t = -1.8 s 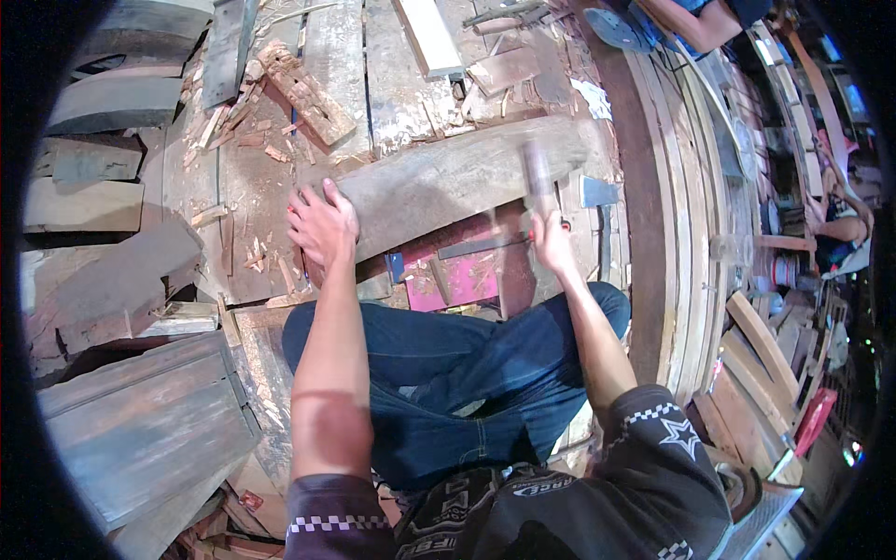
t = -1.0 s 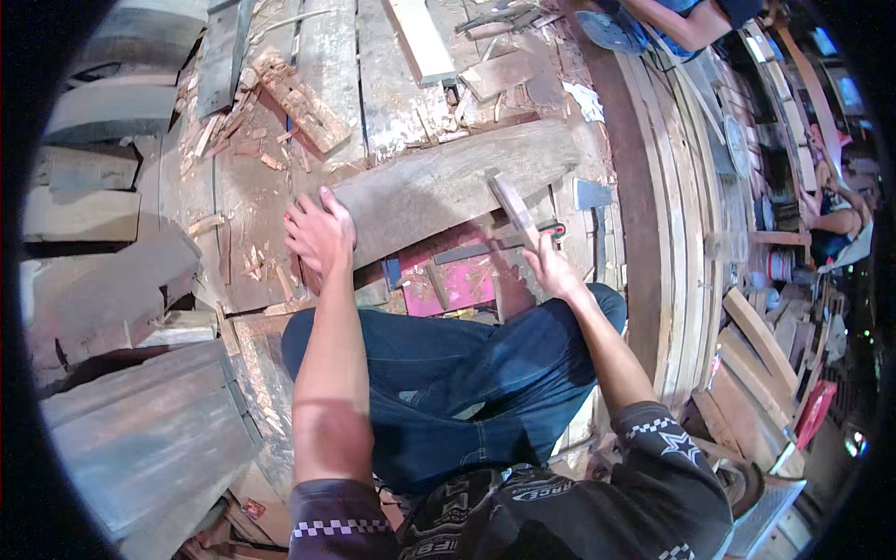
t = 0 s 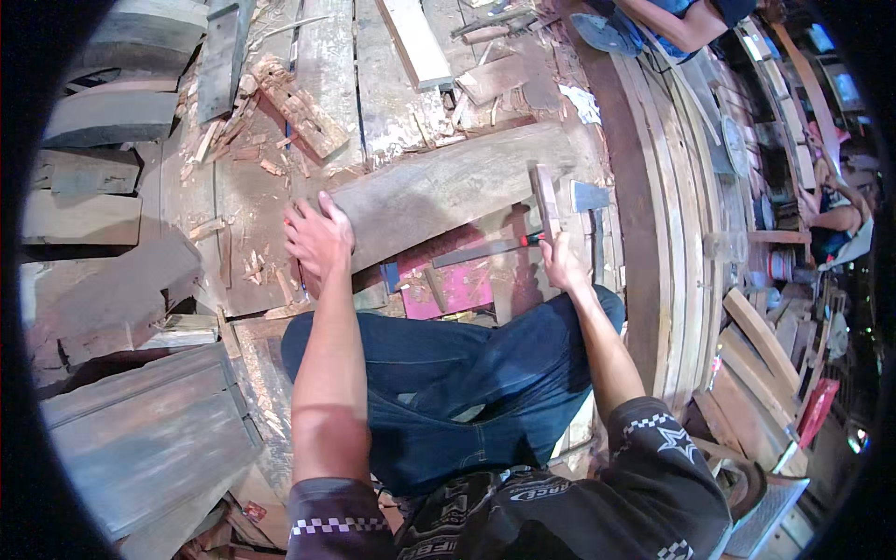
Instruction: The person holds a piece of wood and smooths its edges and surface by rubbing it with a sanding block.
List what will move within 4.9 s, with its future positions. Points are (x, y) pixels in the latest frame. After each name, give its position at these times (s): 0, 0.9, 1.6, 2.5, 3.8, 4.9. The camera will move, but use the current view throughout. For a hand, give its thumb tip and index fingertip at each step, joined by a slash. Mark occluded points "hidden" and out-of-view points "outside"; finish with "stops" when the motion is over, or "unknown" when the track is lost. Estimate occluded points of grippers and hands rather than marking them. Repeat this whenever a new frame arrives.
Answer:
long narrow sanding block: (546, 202) (528, 216) (547, 183) (518, 174) (427, 208) (464, 154)
right hand: (541, 245)/(557, 234) (544, 253)/(555, 243) (555, 218)/(570, 215) (529, 210)/(541, 204) (453, 247)/(470, 229) (498, 167)/(504, 162)

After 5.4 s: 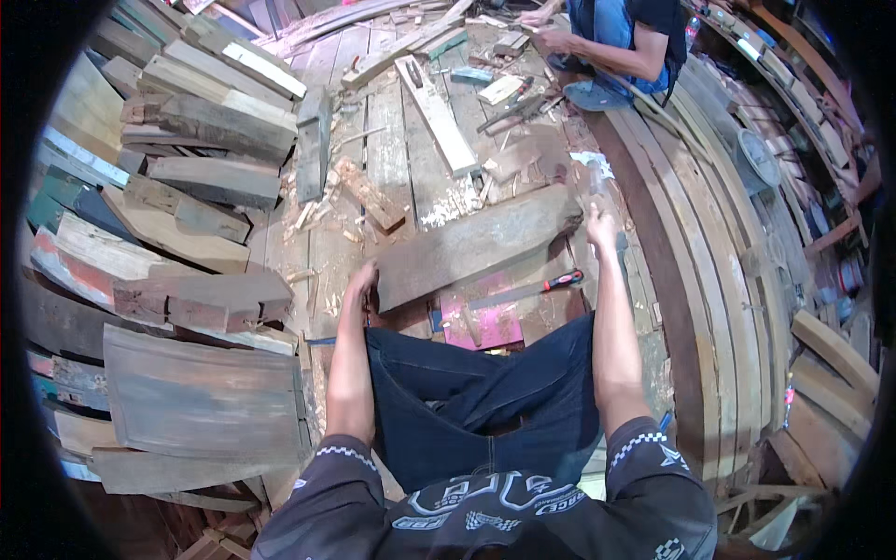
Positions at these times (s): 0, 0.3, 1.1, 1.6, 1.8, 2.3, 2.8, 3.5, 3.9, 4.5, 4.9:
thick curved weathered wooden beam: (476, 244) (453, 247) (445, 249) (444, 247) (459, 246) (432, 239) (440, 220) (439, 245) stops
long narrow sanding block: (595, 192) (553, 187) (549, 185) (549, 180) (562, 180) (546, 158) (547, 151) (551, 160) (519, 177) (463, 212) (416, 232)
left hand: (374, 256)/(379, 277) (369, 285)/(348, 297) (336, 276)/(350, 278) (329, 272)/(344, 272) (353, 275)/(357, 284) (308, 277)/(334, 293) (336, 236)/(306, 229) (363, 301)/(341, 267) (368, 312)/(353, 272) (368, 307)/(353, 270) (362, 298)/(350, 269)
right hand: (591, 202)/(592, 217) (553, 197)/(557, 208) (552, 197)/(548, 215) (552, 193)/(548, 207) (565, 195)/(563, 205) (549, 179)/(551, 189) (550, 173)/(558, 182) (550, 179)/(560, 190) (528, 192)/(546, 195) (472, 222)/(480, 215) (436, 230)/(441, 228)

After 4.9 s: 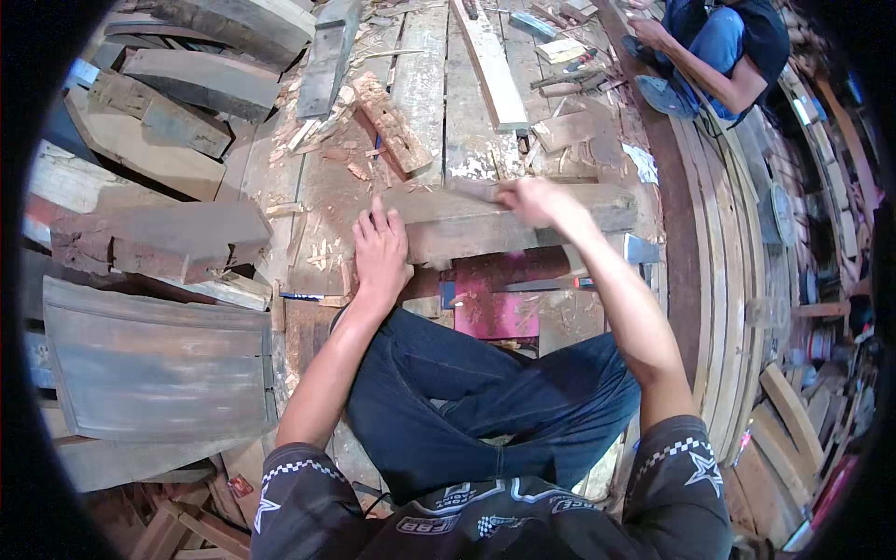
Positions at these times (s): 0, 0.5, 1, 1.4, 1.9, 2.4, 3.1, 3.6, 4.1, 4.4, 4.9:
long narrow sanding block: (480, 190) (521, 184) (494, 195) (537, 181) (543, 184) (545, 189) (478, 204) (563, 193) (556, 190) (513, 199) (569, 191)
left hand: (392, 250)/(388, 212) (392, 246)/(387, 211) (398, 254)/(390, 210) (403, 251)/(394, 207) (406, 251)/(397, 210) (403, 254)/(393, 211) stops
right hand: (507, 197)/(510, 194) (524, 195)/(533, 192) (496, 204)/(502, 204) (529, 193)/(537, 191) (551, 194)/(555, 196) (549, 205)/(554, 202) (497, 225)/(505, 217) (587, 208)/(597, 213) (567, 202)/(579, 208) (540, 212)/(552, 213) (577, 203)/(587, 205)

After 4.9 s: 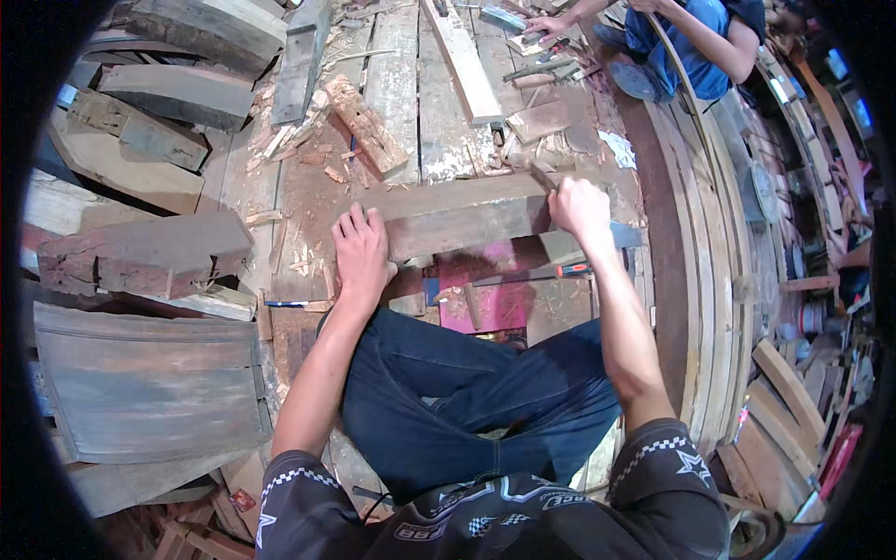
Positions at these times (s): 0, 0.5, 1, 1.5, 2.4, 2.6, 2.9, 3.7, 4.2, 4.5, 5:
long narrow sanding block: (546, 179) (528, 176) (548, 186) (507, 185) (505, 190) (601, 178) (492, 200) (560, 188) (608, 182) (606, 183) (574, 191)
right hand: (555, 191)/(565, 192) (536, 196)/(552, 200) (556, 197)/(569, 197) (518, 216)/(533, 214) (526, 209)/(540, 209) (609, 190)/(624, 195) (522, 224)/(536, 218) (588, 207)/(598, 207) (619, 200)/(630, 204) (621, 201)/(633, 202) (600, 213)/(610, 215)

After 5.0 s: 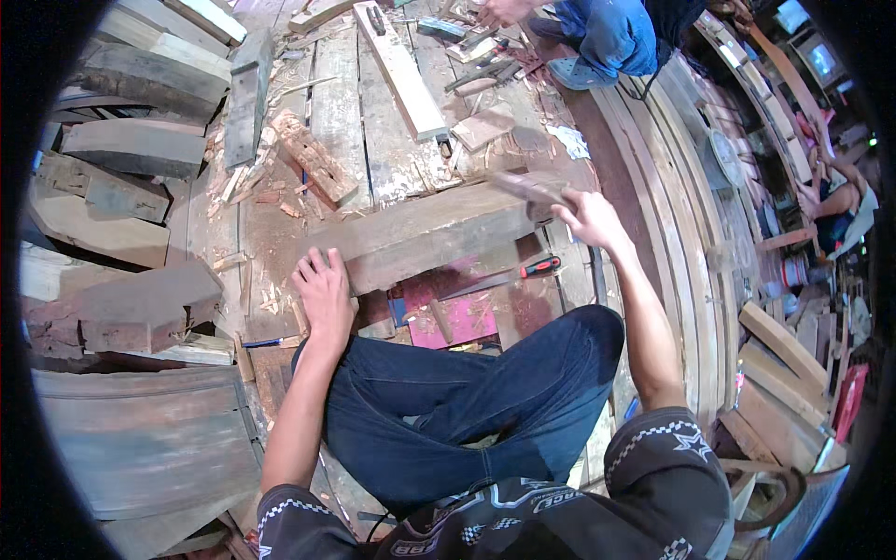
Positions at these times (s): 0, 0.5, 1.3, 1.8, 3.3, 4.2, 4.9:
thick curved weathered wooden beam: (438, 230) (446, 226) (431, 230) (434, 234) (427, 191) (443, 206) (414, 222)
long narrow sanding block: (528, 190) (557, 175) (482, 182) (426, 190) (526, 191) (523, 195) (521, 186)
left hand: (335, 293)/(326, 254) (343, 298)/(328, 255) (344, 298)/(329, 254) (344, 293)/(332, 253) (330, 238)/(309, 188) (365, 265)/(325, 222) (335, 223)/(313, 225)
right hand: (557, 209)/(567, 208) (567, 189)/(582, 190) (505, 191)/(520, 183) (442, 194)/(456, 184) (544, 214)/(552, 221) (538, 228)/(549, 233) (525, 219)/(535, 219)

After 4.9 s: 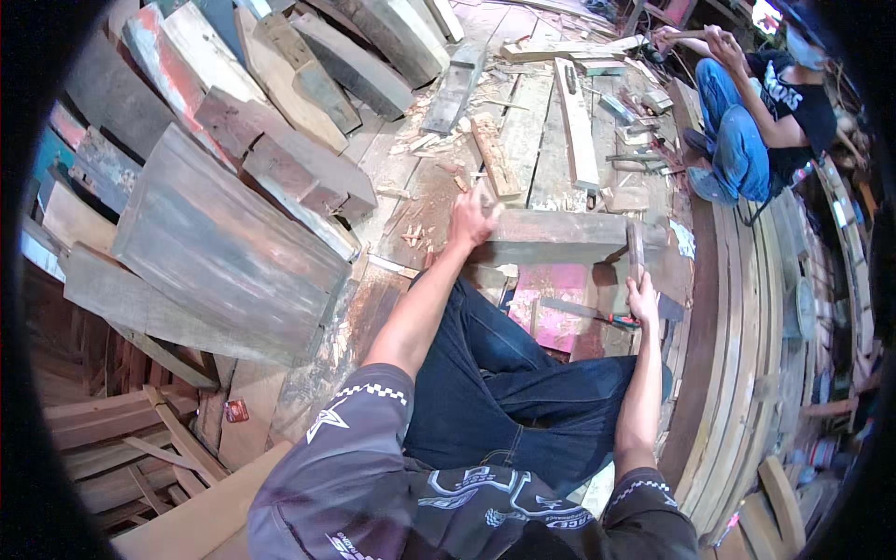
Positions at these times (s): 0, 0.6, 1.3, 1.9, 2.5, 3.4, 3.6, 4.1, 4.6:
thick curved weathered wooden beam: (553, 235) (559, 237) (556, 234) (558, 234) (549, 237) (564, 238) (564, 239) (574, 235) (570, 233)
long narrow sanding block: (636, 251) (636, 249) (629, 247) (625, 247) (621, 245) (614, 241) (575, 248) (572, 242) (628, 233)
left hand: (499, 205)/(480, 200) (520, 213)/(493, 202) (515, 213)/(489, 200) (506, 206)/(480, 199) (443, 180)/(453, 194) (494, 193)/(478, 202) (492, 199)/(473, 204) (495, 204)/(475, 201) (552, 251)/(535, 202)
right hand: (629, 276)/(636, 281) (625, 273)/(634, 274) (617, 274)/(629, 272) (610, 271)/(622, 270) (606, 268)/(617, 270) (607, 264)/(618, 267) (580, 277)/(590, 275) (575, 269)/(586, 270) (624, 257)/(630, 266)

